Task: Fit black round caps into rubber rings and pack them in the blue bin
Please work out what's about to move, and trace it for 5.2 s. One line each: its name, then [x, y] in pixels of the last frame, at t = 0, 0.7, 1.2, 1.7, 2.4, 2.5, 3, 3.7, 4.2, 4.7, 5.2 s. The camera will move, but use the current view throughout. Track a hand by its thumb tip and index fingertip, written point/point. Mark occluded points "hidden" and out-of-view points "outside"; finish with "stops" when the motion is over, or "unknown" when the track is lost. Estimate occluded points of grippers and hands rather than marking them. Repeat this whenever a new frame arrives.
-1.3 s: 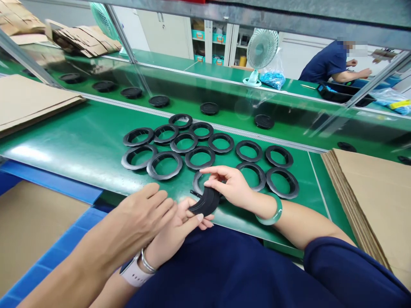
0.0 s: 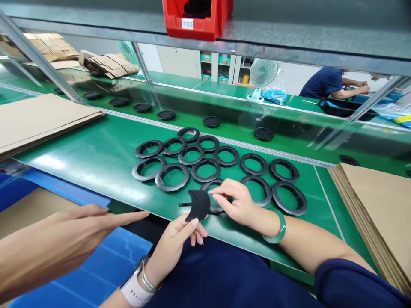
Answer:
bunch of black crescent-shaped pieces: [199, 204] [195, 206] [192, 204] [190, 203] [190, 203] [190, 204] [195, 205] [197, 205] [195, 210] [195, 213] [195, 216]
left hand: [199, 219]/[205, 232] [197, 219]/[202, 233] [194, 219]/[197, 231] [194, 218]/[199, 232] [194, 218]/[199, 233] [194, 218]/[199, 232] [198, 220]/[203, 234] [191, 216]/[194, 213] [184, 205]/[186, 198] [184, 207]/[185, 203] [184, 210]/[184, 208]
right hand: [216, 195]/[210, 195] [208, 215]/[198, 206] [202, 228]/[193, 217] [206, 215]/[196, 205] [205, 216]/[196, 204] [206, 215]/[196, 204] [206, 203]/[203, 203] [207, 203]/[208, 209] [205, 207]/[205, 212] stops

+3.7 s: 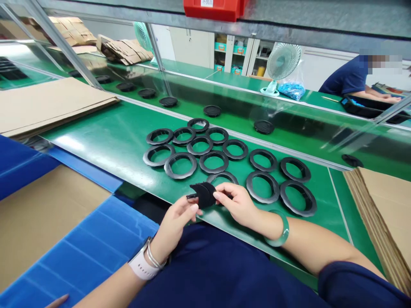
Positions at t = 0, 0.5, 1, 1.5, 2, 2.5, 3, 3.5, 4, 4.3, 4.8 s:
bunch of black crescent-shaped pieces: [204, 194] [202, 198] [202, 201] [202, 204] [203, 205] [198, 203] stops
left hand: [197, 204]/[201, 202] [192, 192]/[194, 187] [191, 194]/[192, 191] [191, 197]/[191, 195] [191, 198]/[189, 197] [186, 196]/[186, 195] [187, 196]/[186, 195] [188, 198]/[188, 197] stops
right hand: [214, 193]/[215, 199] [212, 196]/[212, 201] [212, 195]/[211, 199] [211, 197]/[211, 201] [211, 200]/[211, 203] [209, 200]/[207, 197] [207, 206]/[208, 209] [208, 208]/[210, 212] [208, 205]/[210, 209] stops

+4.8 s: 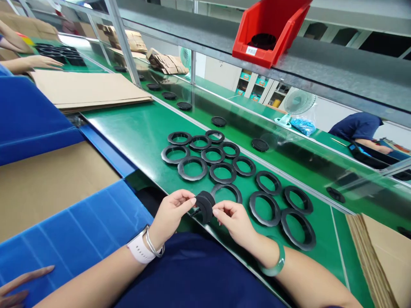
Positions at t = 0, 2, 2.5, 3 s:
bunch of black crescent-shaped pieces: [205, 205] [156, 178] outside outside
left hand: [197, 199]/[196, 201] [140, 175]/[142, 181] outside outside

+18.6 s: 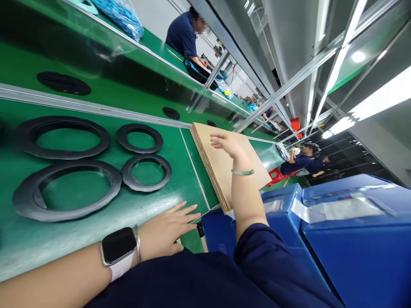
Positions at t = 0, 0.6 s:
left hand: [180, 246]/[202, 229] [158, 253]/[184, 238]
right hand: [210, 139]/[209, 137] [206, 206]/[208, 191]

